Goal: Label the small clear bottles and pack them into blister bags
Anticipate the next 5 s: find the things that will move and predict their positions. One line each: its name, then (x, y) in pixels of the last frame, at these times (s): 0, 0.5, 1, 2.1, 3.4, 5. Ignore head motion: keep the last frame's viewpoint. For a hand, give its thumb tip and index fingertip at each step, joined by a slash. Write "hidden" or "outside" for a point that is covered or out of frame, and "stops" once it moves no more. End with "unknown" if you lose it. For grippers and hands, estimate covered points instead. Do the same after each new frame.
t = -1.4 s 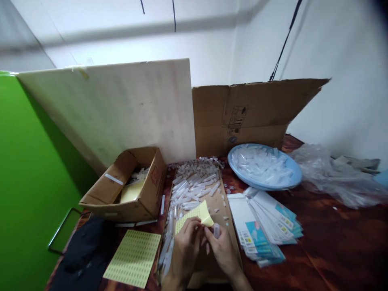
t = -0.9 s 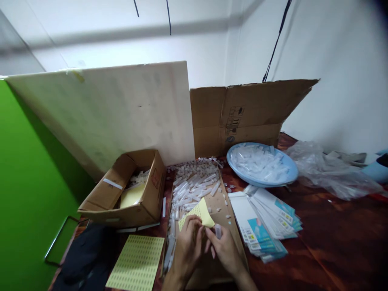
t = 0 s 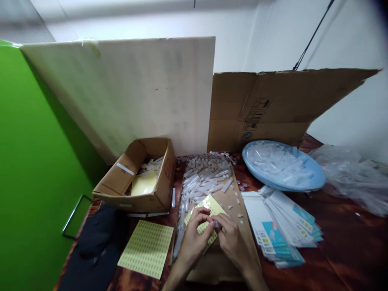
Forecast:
small clear bottle: (216, 224) (224, 225) (278, 238) (249, 219) hidden hidden
white and teal blister bag: (264, 225) (264, 225) (264, 225) (206, 229) (200, 242) (214, 235)
left hand: (214, 222)/(214, 225) (209, 210)/(209, 209) (257, 204)/(252, 196) (202, 213)/(201, 221) (198, 231)/(196, 231) (220, 242)/(223, 222)
right hand: (218, 224)/(207, 223) (221, 224)/(221, 233) (268, 231)/(264, 238) (246, 210)/(248, 196) (229, 190)/(222, 188) (225, 213)/(215, 207)

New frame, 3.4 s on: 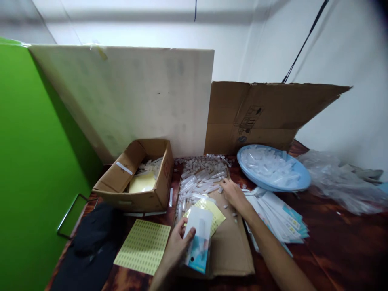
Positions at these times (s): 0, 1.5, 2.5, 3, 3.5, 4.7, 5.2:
white and teal blister bag: (198, 238) (211, 229) (219, 251) (228, 244) (215, 220) (206, 196) (206, 198)
white adhesive backing strip: hidden hidden (191, 201) (160, 179) stops
left hand: (196, 228)/(193, 229) (217, 236)/(219, 218) (196, 196)/(198, 199) unknown
right hand: (225, 191)/(218, 190) (221, 210)/(213, 205) (217, 213)/(210, 212) (228, 208)/(222, 208) (232, 216)/(213, 206) (223, 217)/(222, 220) (221, 220)/(221, 225)

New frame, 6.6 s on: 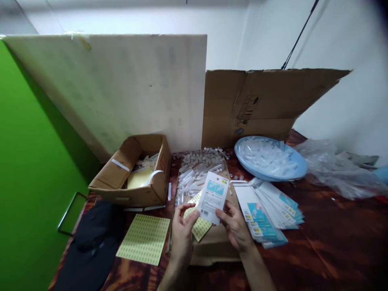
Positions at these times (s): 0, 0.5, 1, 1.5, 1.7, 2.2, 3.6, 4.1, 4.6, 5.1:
white and teal blister bag: (213, 198) (205, 205) (270, 228) hidden hidden hidden hidden hidden hidden hidden
left hand: (196, 211)/(192, 208) (201, 213)/(201, 221) (186, 204)/(201, 219) (213, 173)/(211, 178) (213, 167)/(209, 164) (207, 168)/(204, 165) unknown
right hand: (216, 210)/(214, 200) (211, 216)/(208, 208) (249, 212)/(239, 210) (187, 225)/(182, 220) (169, 270)/(161, 263) (168, 261)/(165, 257) (245, 192)/(236, 188) (242, 190)/(233, 185) (240, 194)/(231, 188) (231, 199)/(223, 194)

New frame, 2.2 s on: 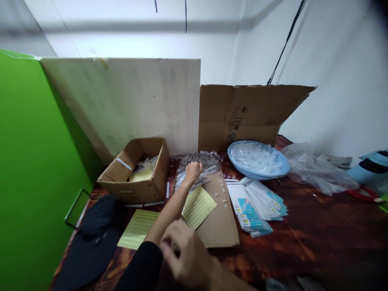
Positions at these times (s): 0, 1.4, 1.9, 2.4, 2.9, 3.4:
right hand: (166, 232)/(164, 230) (231, 181)/(224, 179) (229, 180)/(222, 176) (227, 182)/(220, 178) (219, 187)/(213, 183) (214, 189)/(208, 184)

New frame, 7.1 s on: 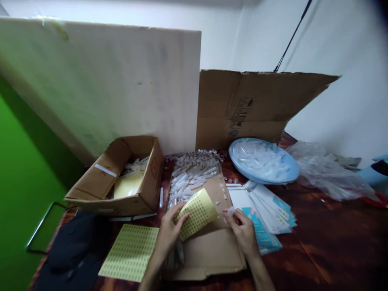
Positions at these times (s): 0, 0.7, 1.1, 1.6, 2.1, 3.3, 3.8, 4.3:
small clear bottle: (231, 213) (215, 221) (215, 224) (215, 225) (217, 225) (211, 233) (210, 233) (217, 233)
left hand: (187, 214)/(188, 204) (196, 228)/(199, 223) (198, 228)/(202, 229) (199, 229)/(202, 230) (199, 227)/(202, 229) (208, 231)/(209, 234) (208, 232)/(209, 234) (200, 225)/(199, 218)
right hand: (226, 214)/(226, 215) (205, 223)/(207, 229) (205, 225)/(206, 230) (205, 226)/(204, 227) (206, 227)/(207, 229) (212, 234)/(203, 231) (212, 235)/(203, 233) (213, 234)/(212, 242)

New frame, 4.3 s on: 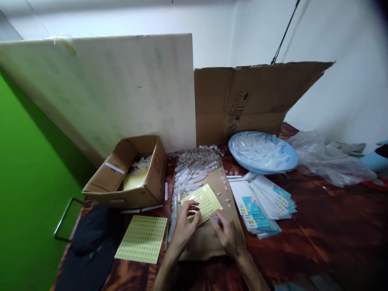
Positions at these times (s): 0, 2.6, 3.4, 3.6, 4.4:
small clear bottle: (216, 218) (217, 204) (183, 233) (181, 235) hidden
white and teal blister bag: (246, 207) (198, 244) (176, 233) (175, 235) (186, 219)
left hand: (200, 211)/(199, 205) (196, 240)/(196, 245) (175, 221)/(177, 234) (173, 222)/(174, 237) (190, 215)/(193, 206)
right hand: (212, 218)/(212, 226) (218, 195)/(222, 192) (193, 190)/(191, 187) (189, 182)/(190, 179) (208, 201)/(203, 194)

